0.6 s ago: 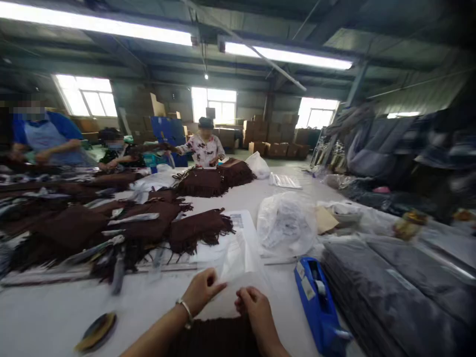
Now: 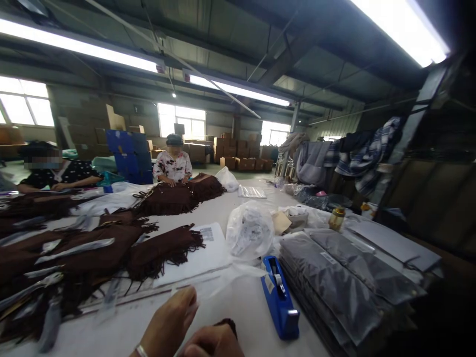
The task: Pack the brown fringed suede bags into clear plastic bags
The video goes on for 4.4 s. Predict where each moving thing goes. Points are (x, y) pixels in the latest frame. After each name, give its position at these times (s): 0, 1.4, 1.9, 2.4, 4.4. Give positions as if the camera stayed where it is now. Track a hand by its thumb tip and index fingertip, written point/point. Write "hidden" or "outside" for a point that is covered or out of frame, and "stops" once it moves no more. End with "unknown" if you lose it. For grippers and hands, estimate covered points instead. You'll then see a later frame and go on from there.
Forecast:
brown fringed suede bag: (223, 328) (223, 328) (218, 311) outside outside
clear plastic bag: (212, 309) (195, 285) (189, 290) (180, 320) outside
right hand: (192, 339)/(184, 351) (236, 304)/(229, 312) (236, 302)/(230, 323) (230, 324)/(223, 336) unknown

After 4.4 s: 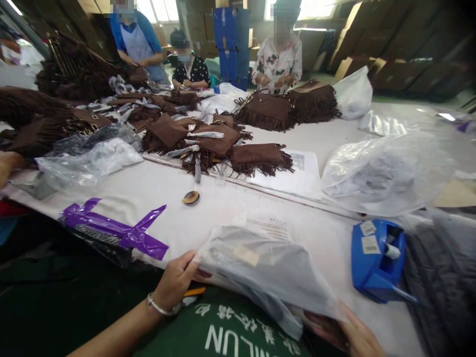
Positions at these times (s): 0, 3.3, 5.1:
brown fringed suede bag: (264, 276) (265, 221) (261, 218)
clear plastic bag: (266, 270) (263, 237) (261, 213)
left hand: (203, 260)/(207, 265) (252, 244)/(257, 243) unknown

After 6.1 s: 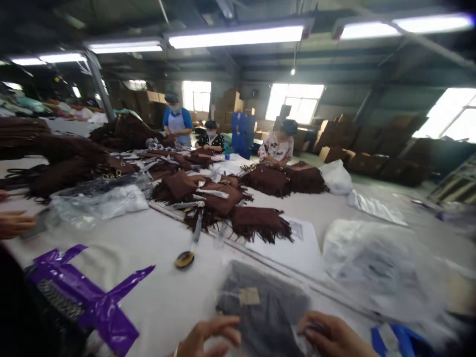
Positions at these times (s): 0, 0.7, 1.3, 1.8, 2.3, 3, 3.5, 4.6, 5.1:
brown fringed suede bag: (262, 307) (262, 307) (262, 307) (262, 307) (262, 307) (262, 307) (272, 341) (268, 337) (268, 337)
clear plastic bag: (262, 312) (258, 334) (263, 325) (266, 353) (266, 353) (267, 344) (273, 351) (270, 345) (269, 344)
small white packet: (311, 331) outside hidden hidden hidden hidden hidden hidden hidden
left hand: (234, 341)/(248, 315) outside outside/(249, 356) outside outside (215, 323)/(212, 330) (249, 332)/(251, 322) (256, 332)/(252, 329) (253, 330)/(251, 331)
right hand: (295, 352)/outside outside/(309, 353) unknown

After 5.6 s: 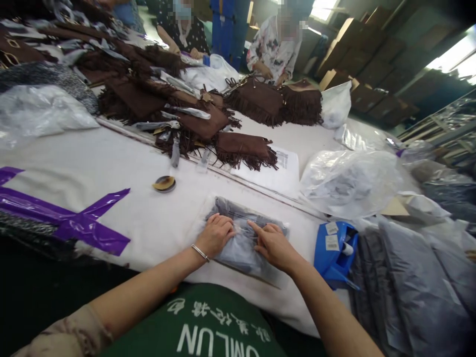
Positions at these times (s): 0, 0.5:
right hand: (257, 247)/(249, 222) (275, 226)/(277, 215)

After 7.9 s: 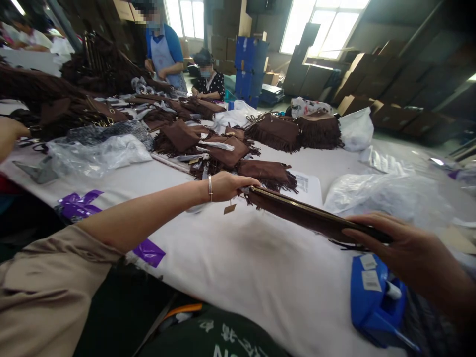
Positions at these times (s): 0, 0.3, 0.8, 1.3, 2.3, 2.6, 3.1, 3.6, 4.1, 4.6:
brown fringed suede bag: (312, 216) (273, 250) (277, 267) stops
left hand: (239, 192)/(258, 187) (228, 247)/(241, 246) (206, 261)/(214, 244) (199, 286)/(198, 284) (199, 255)/(201, 252) (196, 258)/(199, 255) (196, 260)/(199, 258) (221, 318)/(217, 332) (210, 293)/(211, 294) (229, 256)/(234, 265)
right hand: (347, 238)/(343, 224) (304, 294)/(294, 279) (274, 299)/(273, 275) (225, 286)/(224, 270) (219, 291)/(220, 286) (216, 285)/(215, 274) (223, 291)/(220, 286) (226, 293)/(226, 272) (238, 298)/(228, 276) (248, 291)/(231, 274)

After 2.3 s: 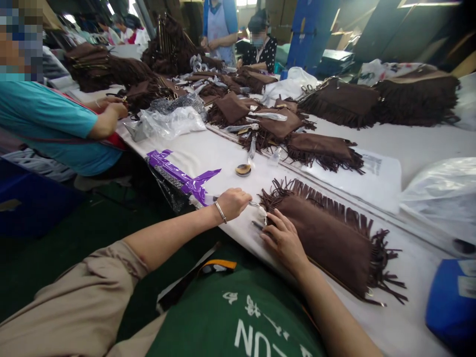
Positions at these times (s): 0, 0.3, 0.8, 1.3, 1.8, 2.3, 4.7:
brown fringed suede bag: (324, 241) (324, 241) (324, 241) (324, 241) (324, 241) (324, 240) (331, 227)
left hand: (249, 203)/(250, 202) (246, 206)/(248, 205) (246, 208)/(248, 208) (271, 251)/(265, 263) (259, 235)/(257, 238) (278, 211)/(281, 221) (307, 219)/(303, 201)
right hand: (266, 236)/(266, 234) (262, 231)/(262, 223) (268, 238)/(266, 234) (275, 237)/(274, 223) (281, 249)/(275, 228) (293, 245)/(279, 227) (292, 251)/(295, 229)

